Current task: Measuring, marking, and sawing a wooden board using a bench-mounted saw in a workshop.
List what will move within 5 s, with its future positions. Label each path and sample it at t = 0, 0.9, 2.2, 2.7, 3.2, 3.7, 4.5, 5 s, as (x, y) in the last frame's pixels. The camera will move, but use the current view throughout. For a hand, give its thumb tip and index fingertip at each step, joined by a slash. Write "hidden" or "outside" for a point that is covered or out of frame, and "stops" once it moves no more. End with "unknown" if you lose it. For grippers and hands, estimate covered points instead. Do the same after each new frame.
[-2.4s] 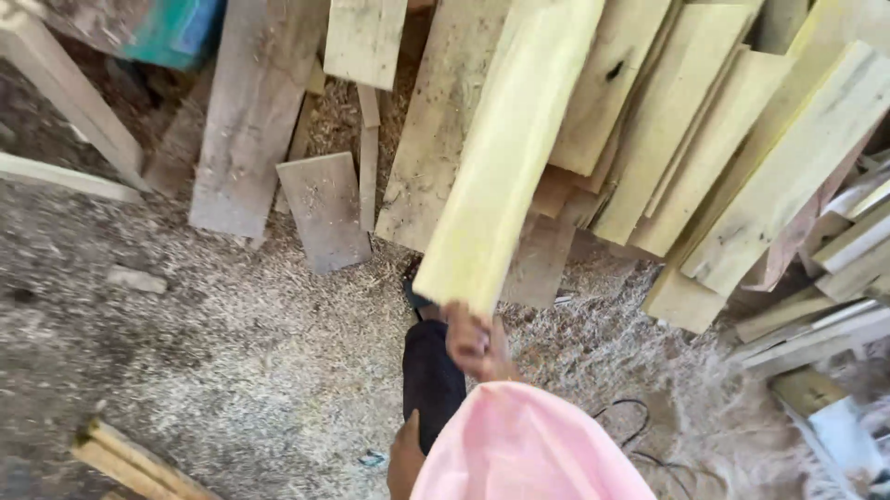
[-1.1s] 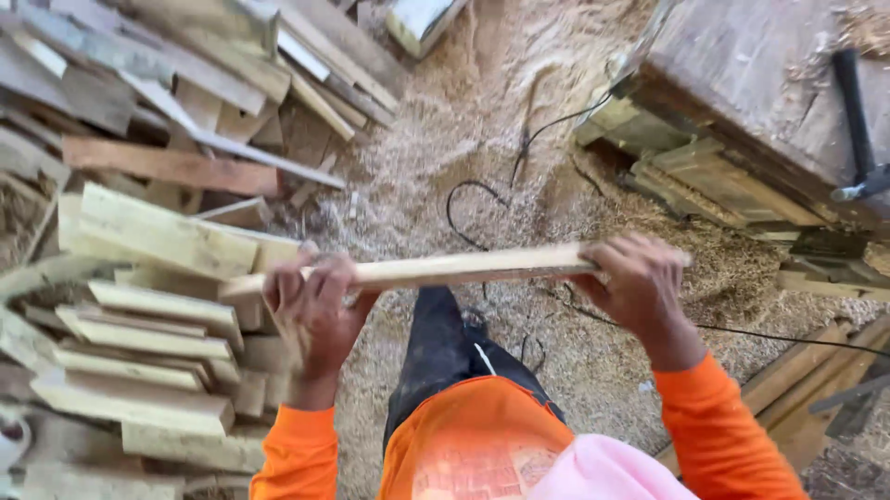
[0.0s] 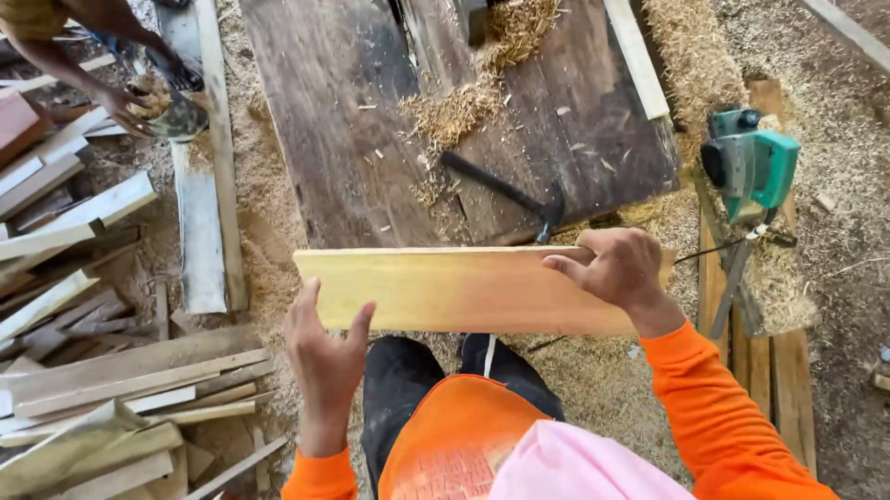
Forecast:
pale wooden board: (473, 289) (361, 147) outside outside outside outside outside (394, 5)
dark wooden saw fence with slotted arms: (473, 14) (473, 14) (473, 14) (473, 14) (473, 14) outside outside outside
black claw hammer: (508, 190) (508, 190) (525, 166) (537, 171) stops
left hand: (371, 310)/(315, 285) (361, 208)/(352, 216) (366, 59)/(357, 71) (366, 64)/(357, 72) (391, 40)/(361, 57) (391, 37)/(378, 51) (396, 37)/(376, 49) (393, 47)/(369, 44)
right hand: (545, 263)/(588, 261) (422, 204)/(427, 210) (511, 135)/(524, 135) (506, 117)/(513, 119) (504, 104)/(511, 109) (439, 14)/outside outside (429, 3)/outside

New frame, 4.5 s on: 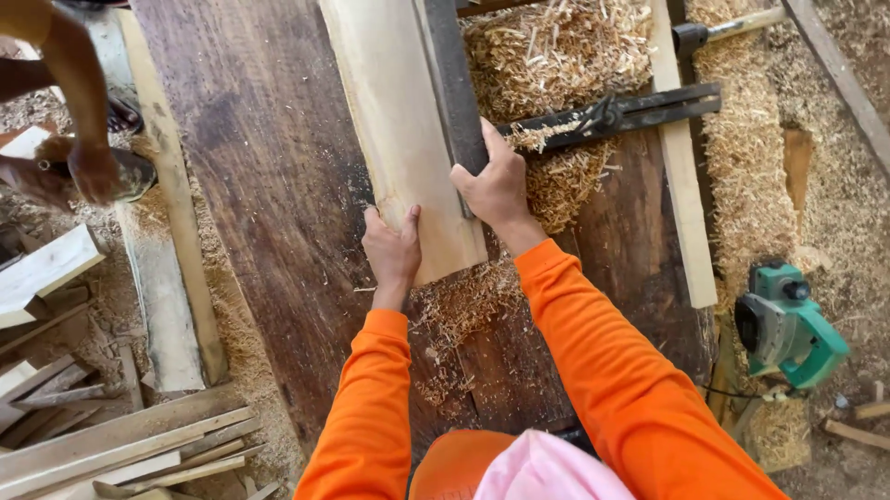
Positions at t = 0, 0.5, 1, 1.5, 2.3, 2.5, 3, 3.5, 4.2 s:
pale wooden board: (399, 111) (406, 144) (406, 112) stops
dark wooden saw fence with slotted arms: (449, 56) (458, 105) (466, 84) stops
black clamp bolt with triangular handle: (601, 114) (601, 114) (601, 114) (601, 114) (611, 161) (638, 244) (716, 221) (762, 115) (710, 105)
left hand: (416, 205)/(390, 213) (413, 217)/(377, 199) (291, 336)/(277, 332) (361, 266)/(299, 217) (418, 378)/(379, 349) (414, 404)/(376, 378) (467, 393)/(438, 368) (589, 219)/(587, 186) (569, 236)/(560, 210)
right hand: (460, 158)/(476, 108) (460, 161)/(482, 114) (560, 207)/(580, 190) (554, 230)/(602, 211) (631, 180)/(617, 175) (643, 253)/(644, 241) (682, 218)/(689, 212) (707, 123)/(723, 114) (676, 127)/(686, 111)

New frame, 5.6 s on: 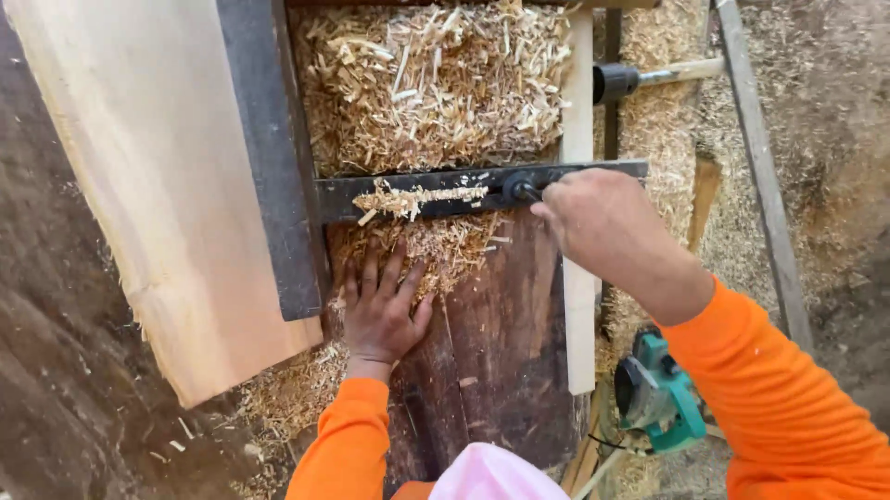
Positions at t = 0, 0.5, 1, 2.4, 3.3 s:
black clamp bolt with triangular handle: (531, 193) (514, 235) (510, 210) (516, 212) (510, 220)
left hand: (428, 298)/(421, 266) (431, 299)/(422, 264) (435, 296)/(425, 265) (433, 290)/(422, 261) (425, 325)/(417, 295)
right hand: (532, 218)/(563, 228) (523, 222)/(560, 161) (538, 204)/(573, 177) (524, 196)/(563, 201) (494, 342)/(495, 332)

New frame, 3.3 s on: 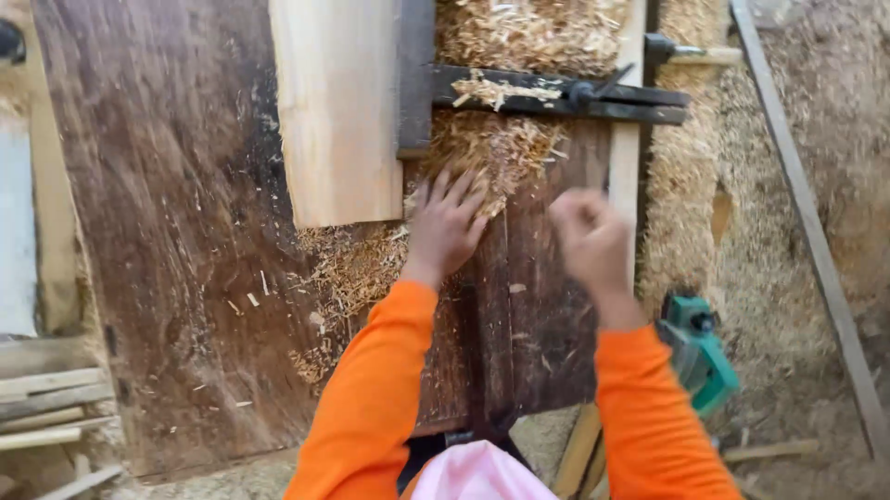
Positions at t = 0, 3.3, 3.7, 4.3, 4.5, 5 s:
pale wooden board: (334, 69) (334, 69) (334, 69) outside outside outside
dark wooden saw fence with slotted arms: (416, 42) (416, 42) (416, 42) outside outside outside
left hand: (488, 212)/(485, 187) (102, 470)/(155, 427) (17, 467)/(2, 455) (291, 123)/(260, 130) (299, 113)/(266, 119) (303, 113)/(256, 56)
right hand: (560, 204)/(557, 208) outside (454, 475)/(509, 337) (380, 50)/outside (397, 55)/outside (378, 129)/(396, 82)

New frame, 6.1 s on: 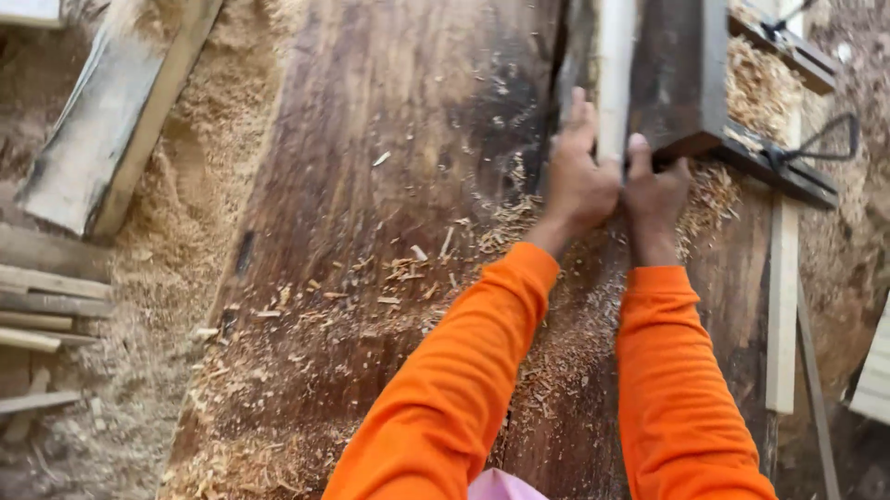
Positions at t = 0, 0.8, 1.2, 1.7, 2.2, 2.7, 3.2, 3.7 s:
pale wooden board: (613, 62) (589, 79) (587, 67) (582, 70) (577, 59) (574, 63) (575, 60) (585, 65)
dark wooden saw fence with slotted arms: (679, 49) (675, 71) (668, 75) (659, 85) (647, 73) stops
left hand: (611, 149)/(593, 103) (576, 164)/(551, 94) (593, 181)/(569, 111) (591, 175)/(567, 111) (591, 174)/(569, 112) (586, 177)/(564, 120) (590, 178)/(570, 123) (593, 173)/(571, 119)
right hand: (637, 140)/(647, 136) (633, 150)/(642, 152) (631, 152)/(636, 161) (629, 143)/(633, 154) (614, 141)/(624, 150) (605, 140)/(618, 149) (604, 143)/(629, 143) (627, 142)/(638, 150)

